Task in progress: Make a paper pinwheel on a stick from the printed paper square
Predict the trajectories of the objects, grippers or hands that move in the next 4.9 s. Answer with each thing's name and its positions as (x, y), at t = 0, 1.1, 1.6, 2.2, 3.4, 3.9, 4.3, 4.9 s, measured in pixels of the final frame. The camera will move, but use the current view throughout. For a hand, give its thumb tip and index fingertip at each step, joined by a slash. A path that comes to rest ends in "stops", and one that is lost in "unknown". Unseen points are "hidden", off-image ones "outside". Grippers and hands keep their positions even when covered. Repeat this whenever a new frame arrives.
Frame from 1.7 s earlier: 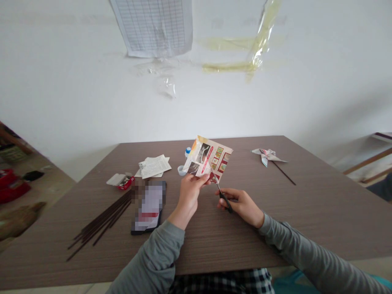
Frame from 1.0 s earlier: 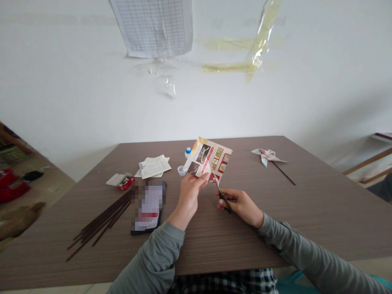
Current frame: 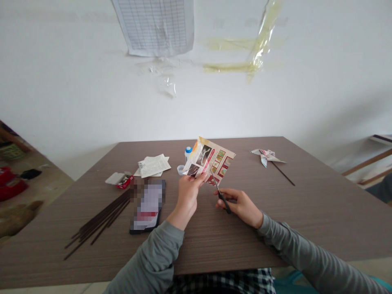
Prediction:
printed paper square: (209, 161) (210, 162) (210, 162) (209, 162) (208, 174) (217, 183) stops
black-handled scissors: (220, 194) (221, 194) (221, 194) (220, 194) (234, 180) (232, 178) (234, 180) (231, 175)
left hand: (212, 172)/(202, 169) (214, 174)/(205, 169) (214, 174)/(206, 170) (213, 174)/(205, 170) (207, 175)/(205, 176) (213, 182)/(209, 184) (203, 178)/(200, 174) (211, 195)/(214, 195)
right hand: (212, 202)/(211, 197) (212, 200)/(211, 196) (212, 200)/(212, 198) (212, 202)/(211, 197) (226, 184)/(225, 178) (225, 183)/(227, 177) (226, 183)/(228, 176) (230, 185)/(228, 178)

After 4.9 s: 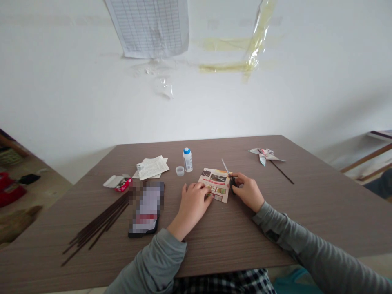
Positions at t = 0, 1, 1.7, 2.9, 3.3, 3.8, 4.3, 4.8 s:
printed paper square: (214, 184) (216, 172) (213, 172) (199, 162) stops
black-handled scissors: (230, 176) (241, 172) (238, 173) (226, 186) (221, 194) (219, 196) stops
left hand: (210, 196)/(213, 196) (210, 185)/(200, 185) (216, 184)/(206, 186) (207, 175)/(197, 178) stops
right hand: (229, 185)/(226, 178) (228, 175)/(235, 170) (224, 178)/(231, 172) (217, 194)/(220, 188) (213, 204)/(217, 198) (211, 207)/(213, 201) stops

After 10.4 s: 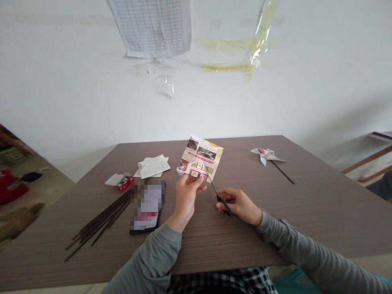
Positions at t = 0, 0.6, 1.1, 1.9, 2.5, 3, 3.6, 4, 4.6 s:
printed paper square: (200, 158) (201, 160) (201, 160) (203, 161) (203, 162) (207, 163) stops

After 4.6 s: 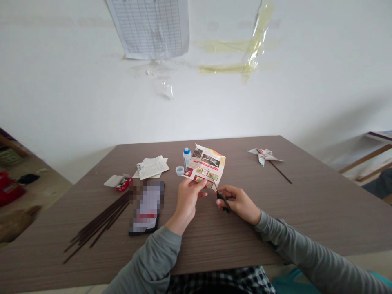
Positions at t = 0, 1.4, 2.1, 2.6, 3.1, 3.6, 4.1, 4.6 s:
printed paper square: (205, 166) (213, 180) (213, 178) (214, 172) (213, 173) (210, 173) stops
black-handled scissors: (219, 194) (232, 179) (233, 178) (237, 173) (235, 174) (232, 174) stops
left hand: (212, 179)/(203, 177) (209, 180)/(207, 183) (204, 177)/(200, 179) (212, 180)/(202, 178) (212, 185)/(208, 181) (212, 185)/(208, 179) (215, 187)/(210, 180) (213, 185)/(207, 179)
right hand: (209, 204)/(214, 196) (225, 185)/(227, 178) (224, 184)/(228, 176) (226, 180)/(232, 172) (224, 180)/(229, 173) (220, 182)/(227, 175) stops

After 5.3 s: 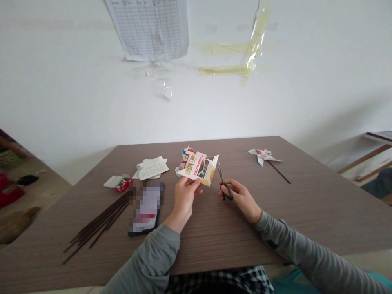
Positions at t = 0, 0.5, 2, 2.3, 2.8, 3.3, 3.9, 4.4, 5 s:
black-handled scissors: (224, 183) (220, 188) (215, 194) stops
right hand: (217, 186)/(218, 185) (213, 194)/(214, 191) (211, 202)/(206, 196) stops

